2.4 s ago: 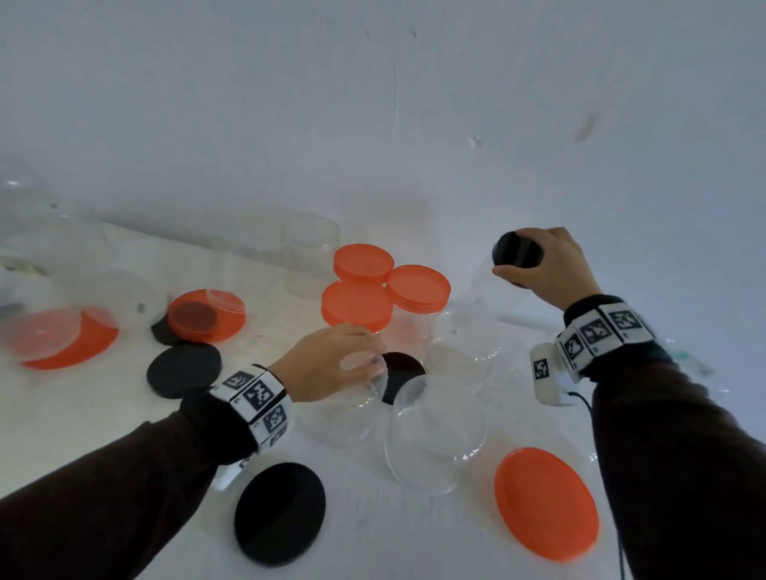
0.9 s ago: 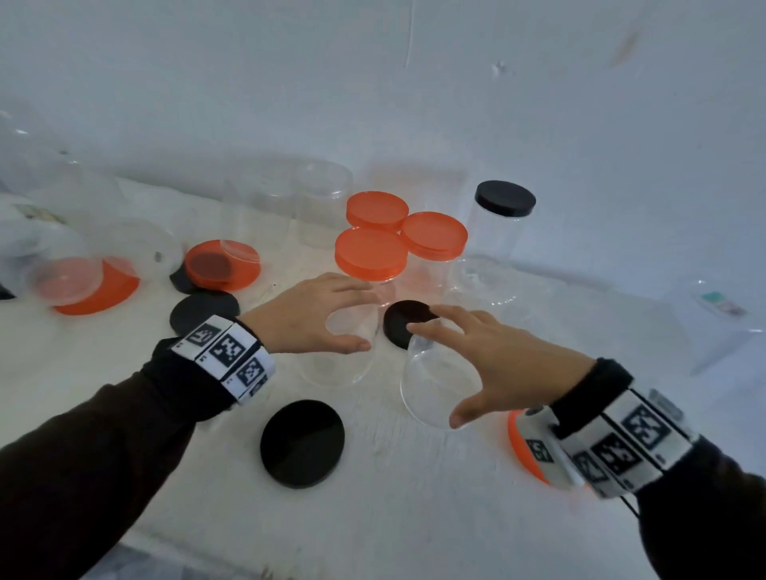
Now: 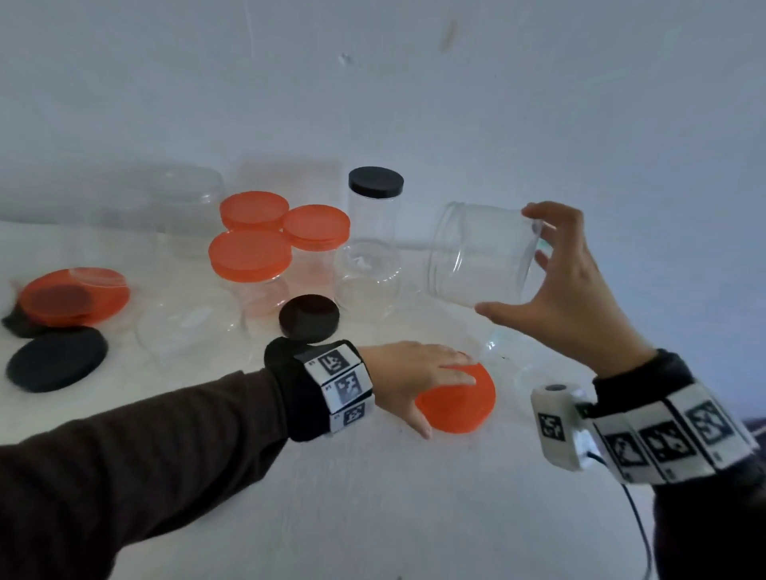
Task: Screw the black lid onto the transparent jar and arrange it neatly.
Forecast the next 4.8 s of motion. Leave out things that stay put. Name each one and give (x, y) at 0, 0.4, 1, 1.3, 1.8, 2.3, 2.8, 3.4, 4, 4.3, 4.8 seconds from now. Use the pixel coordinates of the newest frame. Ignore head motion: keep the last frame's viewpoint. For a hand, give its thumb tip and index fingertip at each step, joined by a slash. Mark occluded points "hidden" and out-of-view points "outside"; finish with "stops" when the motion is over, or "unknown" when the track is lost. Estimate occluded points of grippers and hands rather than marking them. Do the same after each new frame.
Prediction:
wide clear jar: (482, 255) (483, 273) (427, 313) (400, 345) (378, 369) (373, 382) (369, 392) (350, 392) stops
large orange lid: (456, 396) (456, 403) (346, 371) (282, 335) (313, 331) (363, 353) (360, 347) (349, 355) (344, 359) stops
left hand: (431, 433)/(475, 373) (429, 439)/(486, 381) (336, 421)/(374, 343) (299, 379)/(312, 288) (336, 373)/(329, 291) (377, 402)/(377, 313) (366, 415)/(347, 289) (345, 411)/(336, 324) stops
right hand: (478, 308)/(520, 217) (478, 326)/(508, 229) (423, 372)/(450, 280) (402, 401)/(416, 313) (382, 410)/(385, 336) (372, 411)/(377, 336) (379, 420)/(376, 322) (369, 406)/(301, 324) (338, 412)/(309, 320) (369, 404)/(295, 350) (333, 401)/(298, 329)

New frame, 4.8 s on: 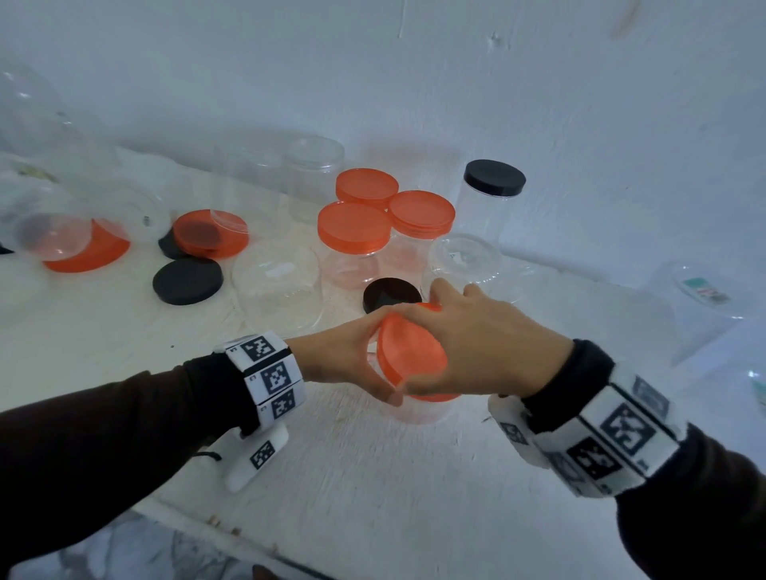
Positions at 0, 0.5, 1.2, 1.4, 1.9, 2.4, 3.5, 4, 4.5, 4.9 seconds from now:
wide clear jar: (414, 385) (413, 385) (415, 386) (414, 387) (416, 388) (417, 391) (418, 392) (415, 386) (350, 353) (307, 322)
large orange lid: (423, 352) (421, 352) (423, 354) (421, 354) (422, 356) (424, 357) (426, 359) (424, 351) (359, 316) (315, 285)
wide clear container with label: (276, 287) (276, 287) (276, 287) (276, 287) (276, 287) (276, 287) (276, 287) (276, 287) (276, 293) (237, 282)
left hand: (404, 400)/(418, 316) (405, 400)/(417, 316) (404, 402)/(419, 317) (403, 401)/(419, 317) (407, 403)/(420, 317) (408, 405)/(420, 316) (409, 414)/(423, 322) (384, 382)/(398, 271) (298, 318)/(311, 249) (262, 304)/(275, 237)
right hand: (396, 387)/(379, 307) (385, 378)/(394, 301) (422, 403)/(374, 321) (387, 390)/(386, 300) (383, 383)/(402, 310) (393, 391)/(392, 303) (415, 409)/(393, 325) (413, 404)/(402, 333) (356, 362)/(352, 331) (311, 320)/(307, 282)

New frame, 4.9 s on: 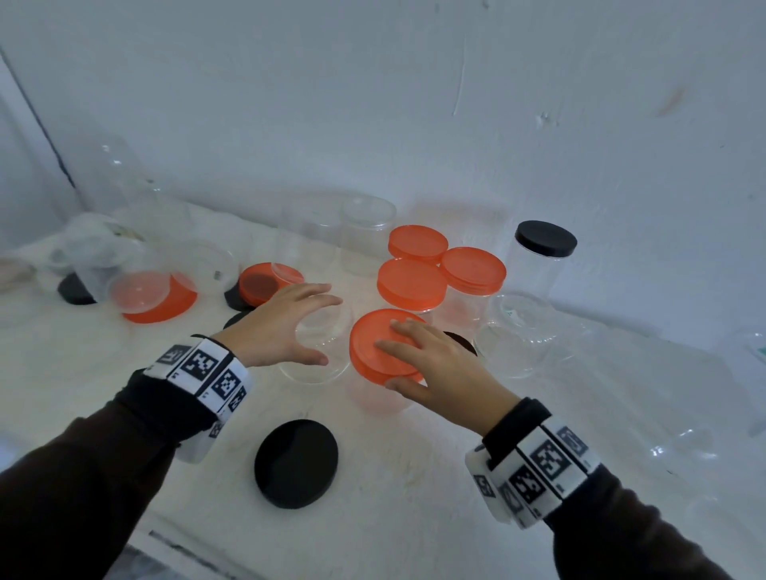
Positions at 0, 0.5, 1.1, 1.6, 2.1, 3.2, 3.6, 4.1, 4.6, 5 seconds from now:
wide clear jar: (385, 383) (371, 358) (369, 356) (379, 357) stops
large orange lid: (390, 346) (375, 322) (374, 322) (382, 323) stops
black lid: (296, 463) (296, 463) (303, 470) (365, 431) (459, 374) (545, 323) (574, 358) (558, 354) stops
tall clear jar: hidden hidden hidden hidden (607, 379) (540, 400) (533, 410) (539, 411) (534, 412) (532, 412)
wide clear container with label: (312, 340) (302, 331) (300, 324) stops
left hand: (332, 360)/(343, 295) (322, 351)/(326, 288) (289, 527)/(351, 451) (365, 479)/(419, 405) (471, 426)/(504, 340) (566, 355)/(570, 292) (597, 400)/(596, 331) (555, 419)/(548, 299) (561, 407)/(550, 327) (555, 407)/(555, 335)
right hand: (384, 379)/(376, 340) (370, 352)/(367, 324) (369, 352)/(367, 321) (426, 341)/(423, 292) (566, 381)/(597, 330) (528, 422)/(565, 357) (523, 424)/(560, 359) (588, 436)/(616, 325) (553, 385)/(507, 303) (565, 393)/(505, 326)

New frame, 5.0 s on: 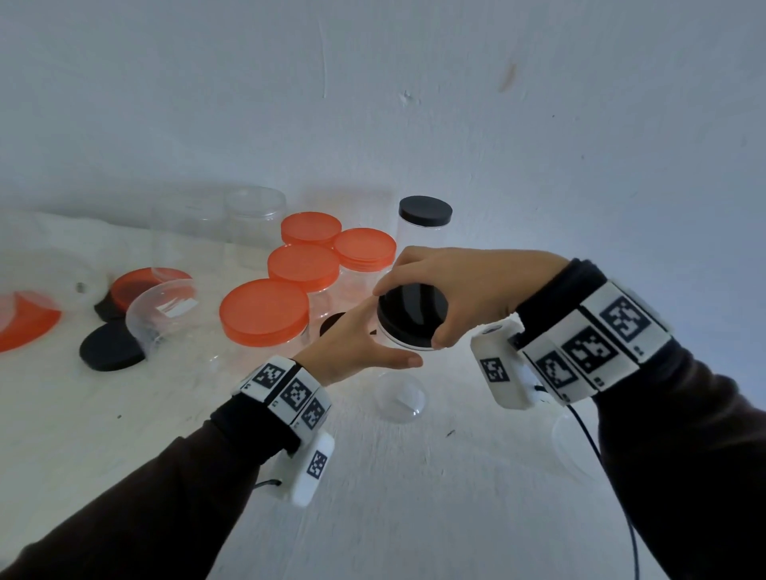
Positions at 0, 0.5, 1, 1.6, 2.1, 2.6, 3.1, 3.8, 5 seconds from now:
left hand: (425, 359)/(420, 294) (426, 359)/(421, 293) (431, 361)/(423, 299) (427, 366)/(426, 294) (425, 363)/(432, 300) (425, 367)/(424, 303) (420, 368)/(422, 311) (423, 369)/(418, 306) (417, 372)/(422, 308)
right hand: (426, 343)/(371, 291) (413, 344)/(373, 284) (401, 348)/(379, 291) (426, 356)/(374, 302) (424, 354)/(371, 308) (400, 353)/(376, 295) (368, 331)/(404, 296) (386, 349)/(384, 298) (402, 361)/(371, 296)

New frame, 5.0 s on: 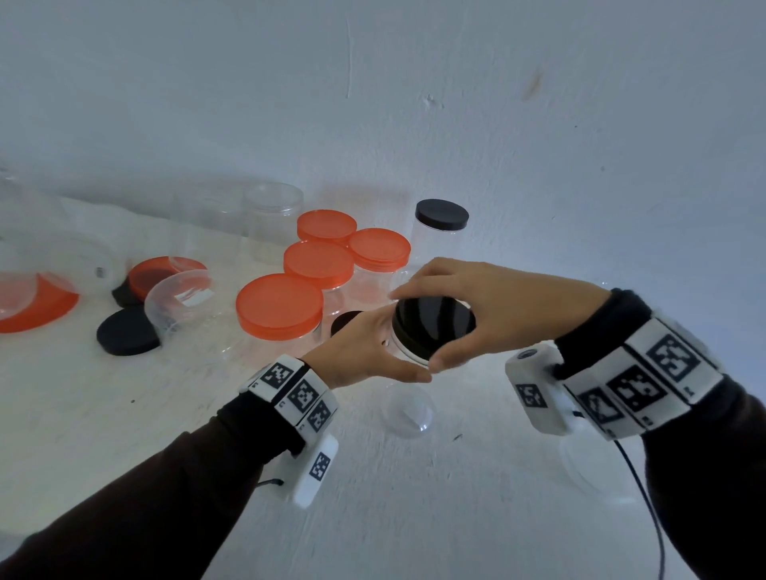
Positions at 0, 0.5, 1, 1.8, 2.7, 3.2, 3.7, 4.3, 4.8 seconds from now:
black lid: (433, 325) (429, 329) (430, 328) (427, 330) (425, 334) (481, 301) (504, 254) (489, 229) (489, 227)
tall clear jar: (416, 381) (415, 384) (415, 383) (414, 385) (412, 388) (463, 351) (488, 300) (477, 274) (476, 272)
left hand: (430, 374)/(437, 310) (436, 377)/(434, 318) (438, 377)/(435, 313) (433, 379)/(433, 317) (428, 381)/(434, 321) (330, 293)/(333, 267) (328, 305)/(320, 283) stops
right hand: (418, 362)/(389, 297) (404, 358)/(392, 303) (400, 351)/(411, 302) (394, 353)/(391, 298) (410, 369)/(381, 305) (466, 324)/(466, 273) (491, 272)/(501, 240) (476, 244)/(485, 218) (466, 242)/(483, 217)

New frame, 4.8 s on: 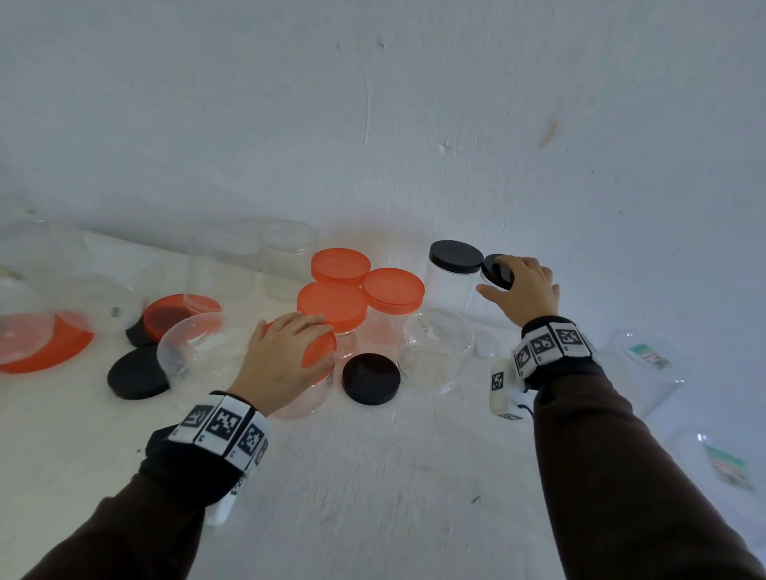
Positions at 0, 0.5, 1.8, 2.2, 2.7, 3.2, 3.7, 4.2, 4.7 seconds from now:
tall clear jar: (492, 316) (516, 312) stops
black lid: (371, 378) (371, 378) (371, 378) (377, 380) (386, 405) (400, 397) (423, 365) (465, 350) (497, 368)
tall clear jar: hidden hidden (564, 429) (557, 402) (532, 395) (496, 400) (493, 408) (469, 408) (465, 418)
left hand: (336, 352)/(334, 325) (334, 354)/(330, 324) (412, 372)/(418, 342) (406, 412)/(399, 369) (390, 436)/(397, 390) (416, 424)/(415, 373) (438, 395)/(438, 335) (479, 379)/(476, 330) (511, 399)/(507, 345)
right hand: (481, 286)/(499, 260) (444, 368)/(444, 352) (578, 465)/(598, 376) (570, 448)/(612, 379) (533, 459)/(566, 383) (494, 462)/(521, 407) (482, 458)/(511, 403) (463, 435)/(487, 387) (460, 435)/(483, 390)

